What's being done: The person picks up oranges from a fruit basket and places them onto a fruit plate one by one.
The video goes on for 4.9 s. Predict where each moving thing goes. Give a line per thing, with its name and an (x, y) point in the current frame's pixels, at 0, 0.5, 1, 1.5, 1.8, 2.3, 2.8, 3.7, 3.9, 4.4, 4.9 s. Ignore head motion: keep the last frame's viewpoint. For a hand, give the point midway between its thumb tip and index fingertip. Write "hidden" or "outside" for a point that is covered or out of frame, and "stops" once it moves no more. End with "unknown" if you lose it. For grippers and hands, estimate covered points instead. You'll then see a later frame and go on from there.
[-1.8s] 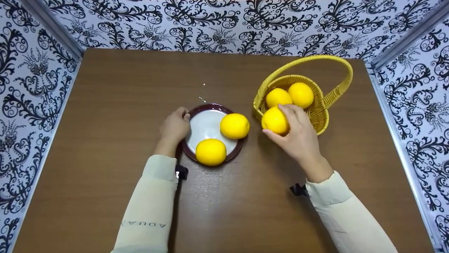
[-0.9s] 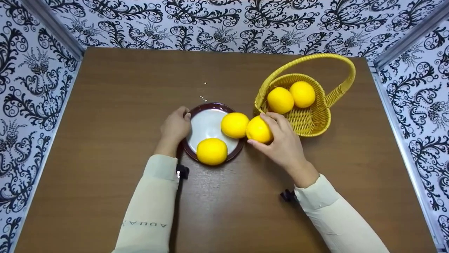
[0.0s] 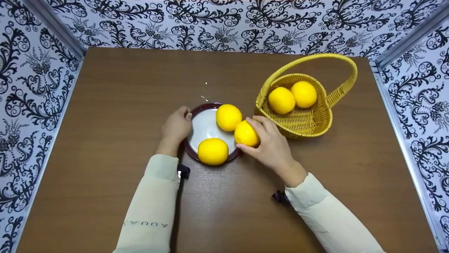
orange: (247, 134) (241, 136) (237, 136) stops
orange: (229, 117) (225, 117) (222, 116) (217, 114) stops
right hand: (243, 134) (236, 138) (233, 140) (233, 140) (233, 140) (234, 140) (238, 137) (252, 123) (257, 116) (269, 106) (278, 99)

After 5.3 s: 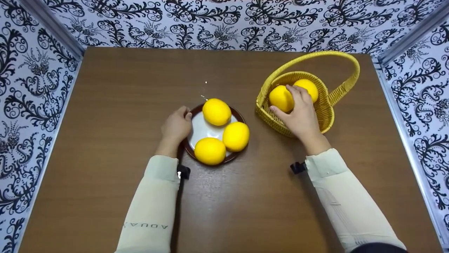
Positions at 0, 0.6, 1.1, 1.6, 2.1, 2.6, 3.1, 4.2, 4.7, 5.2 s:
orange: (282, 98) (282, 98) (280, 100) (280, 101) (280, 102) (282, 104) (284, 104) (275, 108) (263, 112) (249, 113)
right hand: (280, 99) (279, 98) (278, 100) (278, 100) (278, 102) (281, 104) (282, 104) (274, 109) (261, 112) (246, 112)

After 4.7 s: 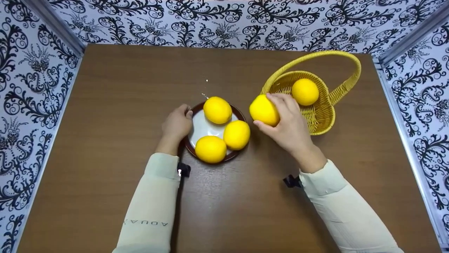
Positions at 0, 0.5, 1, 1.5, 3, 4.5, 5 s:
orange: (265, 110) (250, 111) (243, 109) (240, 107) (230, 107) (230, 111) (230, 112)
orange: (217, 110) (217, 110) (217, 110) (217, 110) (205, 115) stops
right hand: (262, 111) (247, 111) (239, 109) (236, 106) (227, 106) (230, 110) (240, 110)

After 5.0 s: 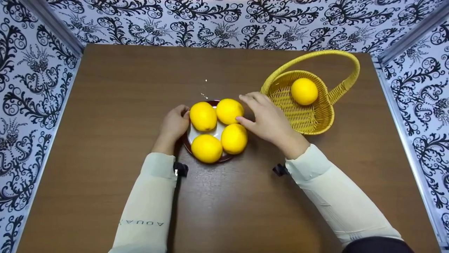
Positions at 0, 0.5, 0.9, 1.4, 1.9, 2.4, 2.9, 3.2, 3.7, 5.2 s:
orange: (304, 91) (304, 91) (304, 91) (304, 91) (304, 90) (303, 89) (303, 89) (302, 90) (301, 94) (283, 107)
left hand: (192, 114) (190, 114) (188, 119) (187, 122) (186, 126) stops
right hand: (239, 110) (258, 109) (280, 101) (298, 89) (302, 85) (301, 88) (301, 88) (301, 90) (301, 94) (282, 108)

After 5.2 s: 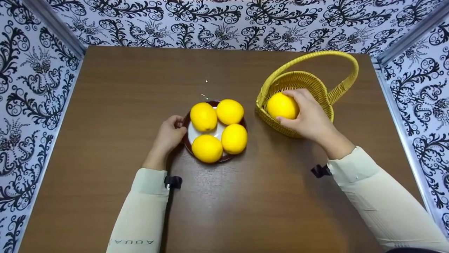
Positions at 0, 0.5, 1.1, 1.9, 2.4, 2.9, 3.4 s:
orange: (283, 107) (266, 111) (240, 116) (224, 117) (222, 116) stops
right hand: (281, 108) (265, 113) (238, 118) (221, 119) stops

